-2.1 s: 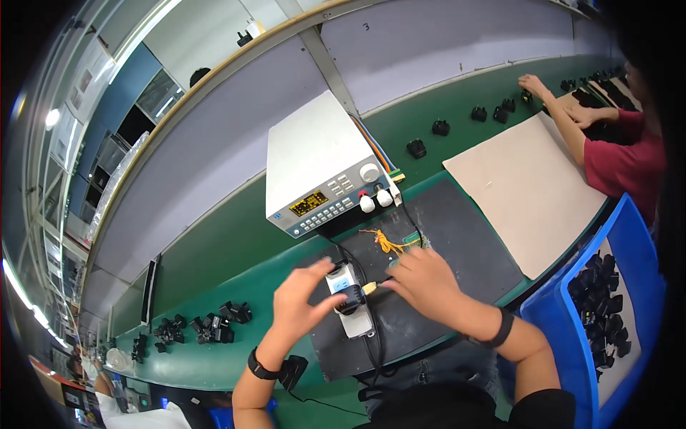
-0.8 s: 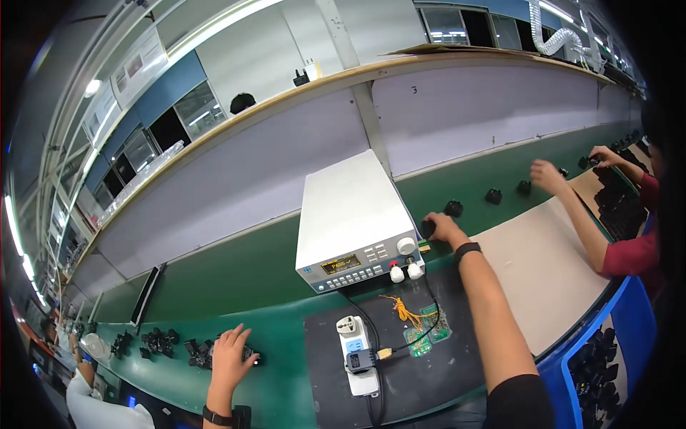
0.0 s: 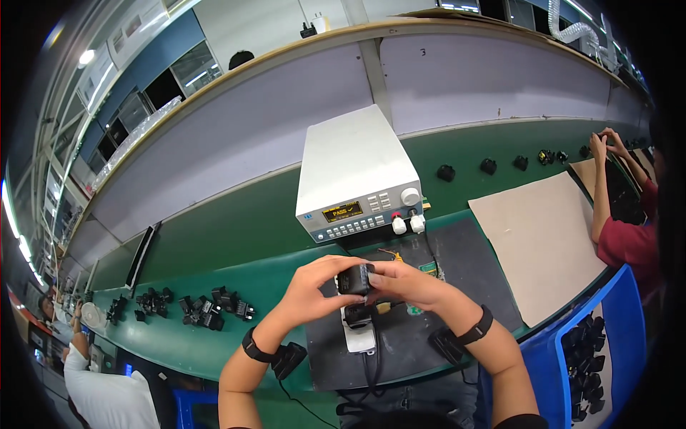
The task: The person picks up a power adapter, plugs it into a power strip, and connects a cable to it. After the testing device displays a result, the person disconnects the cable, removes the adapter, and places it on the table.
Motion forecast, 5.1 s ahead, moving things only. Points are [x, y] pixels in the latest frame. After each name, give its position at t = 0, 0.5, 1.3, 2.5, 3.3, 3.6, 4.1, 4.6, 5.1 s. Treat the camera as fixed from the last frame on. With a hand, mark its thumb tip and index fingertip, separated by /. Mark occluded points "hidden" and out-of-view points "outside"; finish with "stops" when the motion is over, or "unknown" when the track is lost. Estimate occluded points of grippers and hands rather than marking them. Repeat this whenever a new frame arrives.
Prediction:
black test cable with yellow USB plug: [383, 308] [390, 289] [373, 265] [370, 267] [370, 267] [370, 267] [371, 267] [390, 302] [380, 308]
black power adapter: [357, 314] [357, 314] [357, 314] [357, 314] [237, 324] stops
black power adapter: [355, 280] [345, 270] stops
black power adapter: [446, 173] [446, 173] [446, 173] [446, 173] [428, 230] [419, 251] [349, 312] [360, 312] [363, 312]
left hand: [356, 297]/[362, 260] [346, 286]/[347, 260] [351, 291]/[349, 253] [360, 334]/[352, 308] [256, 313]/[233, 273] [338, 320]/[331, 269] [352, 322]/[349, 295] [360, 327]/[360, 301] [361, 331]/[362, 299]
right hand: [367, 279]/[353, 275] [393, 293]/[388, 284] [391, 291]/[386, 268] [397, 344]/[397, 321] [421, 188]/[422, 179] [422, 265]/[417, 240] [377, 274]/[375, 260] [393, 303]/[392, 296] [382, 318]/[378, 309]

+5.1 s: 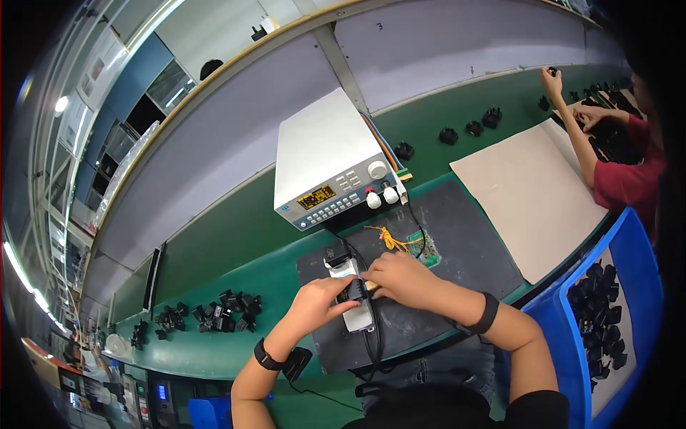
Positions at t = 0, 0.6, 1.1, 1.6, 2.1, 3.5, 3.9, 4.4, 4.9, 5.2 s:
black test cable with yellow USB plug: [371, 284] [369, 285] [369, 285] [369, 285] [380, 270] [371, 286] [371, 286] [371, 286] [371, 286] [375, 282]
black power adapter: [336, 254] [336, 254] [336, 254] [336, 254] [336, 254] [321, 253] [253, 243] [228, 250] stops
black power adapter: [404, 150] [399, 156] [425, 159] [442, 203] [442, 203] [442, 203] [444, 195] [331, 259] [324, 247] [330, 254]
left hand: [357, 310]/[353, 279] [326, 290]/[325, 276] [319, 308]/[320, 293] [336, 304]/[333, 286] [355, 307]/[348, 283] [328, 274]/[321, 244] [262, 250]/[248, 236] [335, 282]/[329, 245] [330, 266]/[322, 240] [334, 269]/[327, 245]
right hand: [376, 295]/[371, 286] [412, 164]/[404, 147] [429, 176]/[431, 155] [426, 257]/[418, 228] [389, 282]/[383, 272] [394, 331]/[403, 312] [448, 218]/[442, 182] [341, 242]/[328, 254] [370, 260]/[367, 244] [384, 283]/[381, 275]

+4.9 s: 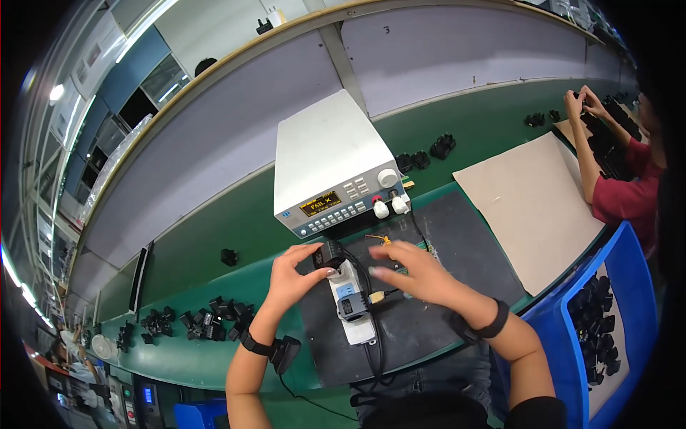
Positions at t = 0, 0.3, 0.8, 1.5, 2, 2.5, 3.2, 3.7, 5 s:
black test cable with yellow USB plug: [376, 297] [381, 293] [361, 257] [359, 260] [364, 255] stops
black power adapter: [353, 306] [353, 306] [353, 306] [353, 306] [354, 304] [432, 332] hidden hidden hidden
black power adapter: [328, 255] [333, 262] [334, 264] [335, 266] [342, 262] stops
left hand: [333, 275]/[325, 247] [337, 277]/[329, 252] [336, 282]/[330, 254] [339, 284]/[334, 257] [351, 325]/[346, 290] [407, 348]/[412, 304] [328, 326]/[322, 324] [323, 329]/[311, 323] [318, 339]/[302, 335]
right hand: [379, 270]/[374, 253] [390, 294]/[386, 286] [370, 260]/[365, 252] [367, 263]/[362, 256] [398, 323]/[403, 305] [429, 352]/[434, 309] [601, 340]/[604, 331] [432, 196]/[419, 159] [394, 160]/[389, 142]

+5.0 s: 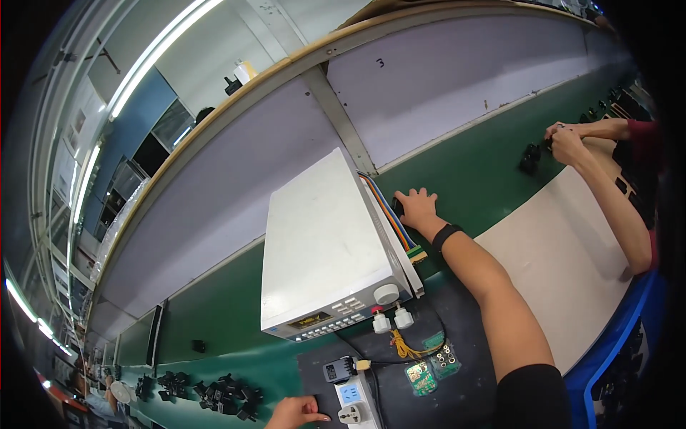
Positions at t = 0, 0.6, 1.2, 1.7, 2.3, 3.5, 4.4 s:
black power adapter with yellow circuit inside: hidden [450, 192] [520, 228] [377, 423] [347, 408] [348, 425] [357, 420]
black adapter cover: hidden [410, 217] [410, 217] [410, 217] [403, 219] outside outside
left hand: [327, 419]/[310, 414] [330, 416]/[314, 411] [329, 415]/[314, 412] outside/[385, 375] outside/[355, 394] outside/[338, 405] [382, 422]/[341, 398]
right hand: [405, 218]/[397, 197] [447, 200]/[450, 183] [524, 244]/[519, 225] outside/[369, 419] [414, 225]/[389, 211] outside/[346, 418] outside/[382, 407]

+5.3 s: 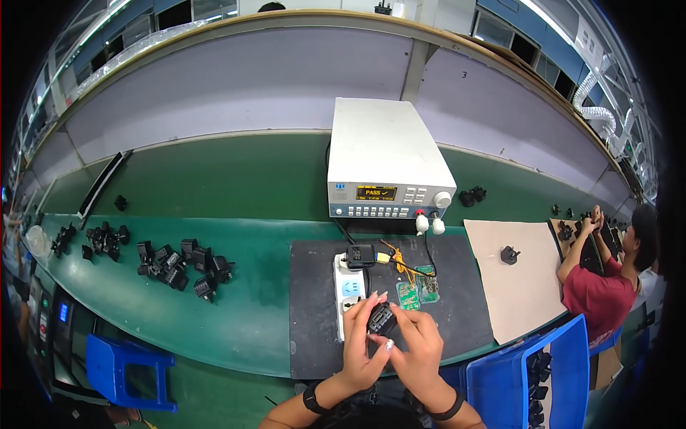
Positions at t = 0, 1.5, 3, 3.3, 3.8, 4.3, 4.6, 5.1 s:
black test cable with yellow USB plug: [383, 257] [383, 257] [383, 257] [384, 256] [398, 257] [388, 303] [380, 304] [389, 300]
black power adapter with yellow circuit inside: [381, 320] [382, 325] [364, 292] [357, 295] [359, 299] stops
left hand: [387, 344]/[371, 295] [388, 334]/[374, 304] [355, 310]/[359, 278] [351, 311]/[350, 283] [345, 316]/[348, 289] [345, 318]/[351, 291] [345, 319]/[352, 290] [347, 272]/[344, 243]
right hand: [382, 337]/[395, 306] [378, 337]/[393, 303] [369, 292]/[368, 288] [388, 268]/[390, 266] [397, 268]/[399, 260] [388, 313]/[388, 302] [379, 311]/[377, 300] [381, 344]/[384, 331]

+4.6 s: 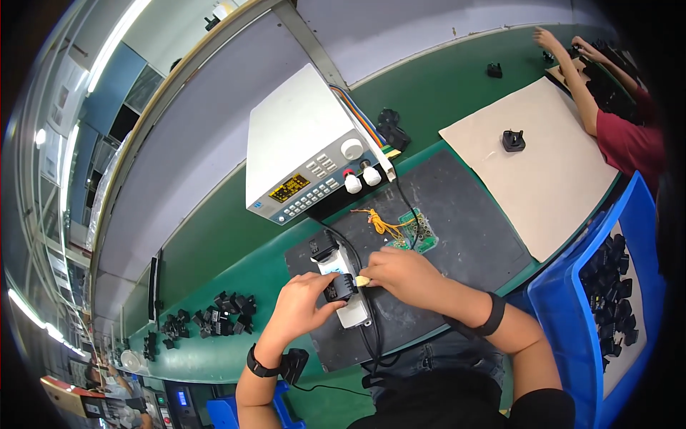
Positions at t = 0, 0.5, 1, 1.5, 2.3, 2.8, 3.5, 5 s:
black power adapter: [323, 247] [320, 245] [253, 247] [240, 240] stops
black power adapter: hidden hidden hidden [412, 124] [315, 235] [303, 250] [310, 261] [350, 302]
black adapter cover with prongs: hidden hidden hidden hidden [343, 227] [357, 218] [359, 225] hidden
left hand: [342, 306]/[337, 277] [328, 261]/[313, 237] [262, 256]/[249, 248] [232, 232]/[218, 222] [324, 254]/[316, 227] [308, 269]/[298, 237] [317, 280]/[306, 254] [354, 323]/[339, 285]
right hand: [373, 285]/[365, 275] [399, 313]/[397, 298] [416, 253]/[427, 253] [405, 132]/[412, 135] [353, 258]/[353, 242] [384, 229]/[388, 211] [371, 229]/[357, 219] [355, 331]/[352, 282]

